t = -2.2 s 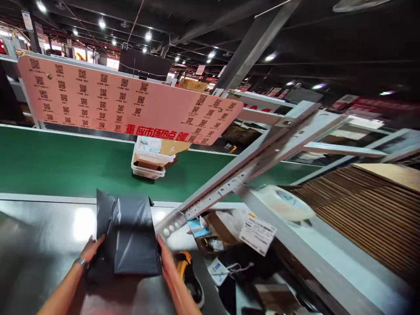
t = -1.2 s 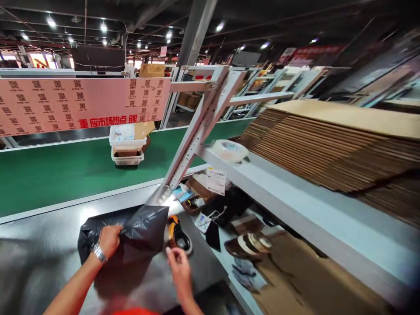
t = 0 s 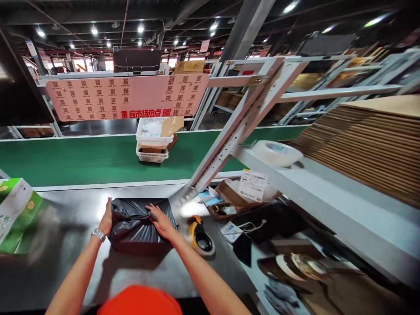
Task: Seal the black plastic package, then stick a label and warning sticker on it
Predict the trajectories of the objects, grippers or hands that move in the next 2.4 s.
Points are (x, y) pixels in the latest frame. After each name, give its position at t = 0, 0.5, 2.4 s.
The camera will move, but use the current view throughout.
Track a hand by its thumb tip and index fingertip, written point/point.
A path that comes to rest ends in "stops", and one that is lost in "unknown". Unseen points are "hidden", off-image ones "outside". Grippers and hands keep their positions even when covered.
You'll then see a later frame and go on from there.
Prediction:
black plastic package: (140, 223) (144, 225) (145, 236)
left hand: (112, 207)/(112, 198) (135, 228)/(138, 210) (148, 235)/(133, 220)
right hand: (151, 218)/(145, 210) (152, 225)/(148, 218) (151, 226)/(147, 220)

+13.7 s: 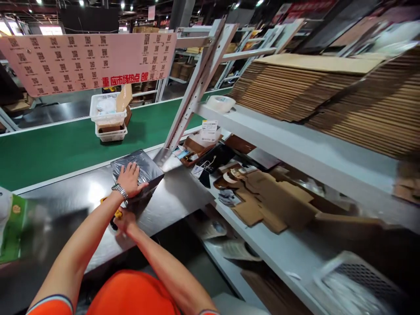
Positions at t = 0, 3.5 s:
black plastic package: (138, 173) (124, 188)
left hand: (146, 181)/(138, 167) (99, 190)/(102, 201)

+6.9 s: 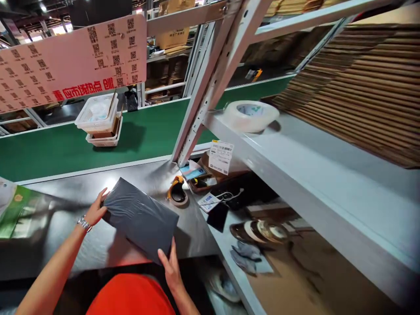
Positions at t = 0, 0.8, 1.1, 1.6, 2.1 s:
black plastic package: (140, 219) (134, 214) (131, 209) stops
white shipping label: (220, 157) (195, 161) (134, 198) (108, 226) (107, 200)
left hand: (107, 210)/(107, 190) (124, 210)/(123, 197) (115, 199)/(125, 199) (102, 225)/(106, 231) (92, 192)/(93, 193)
right hand: (162, 249)/(165, 231) (193, 167)/(194, 173) (140, 202)/(138, 204) (102, 225)/(105, 224) (157, 228)/(161, 233)

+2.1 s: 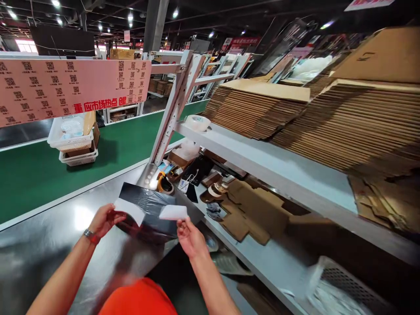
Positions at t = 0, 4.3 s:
left hand: (117, 206)/(114, 208) outside
right hand: (182, 214)/(185, 218) outside

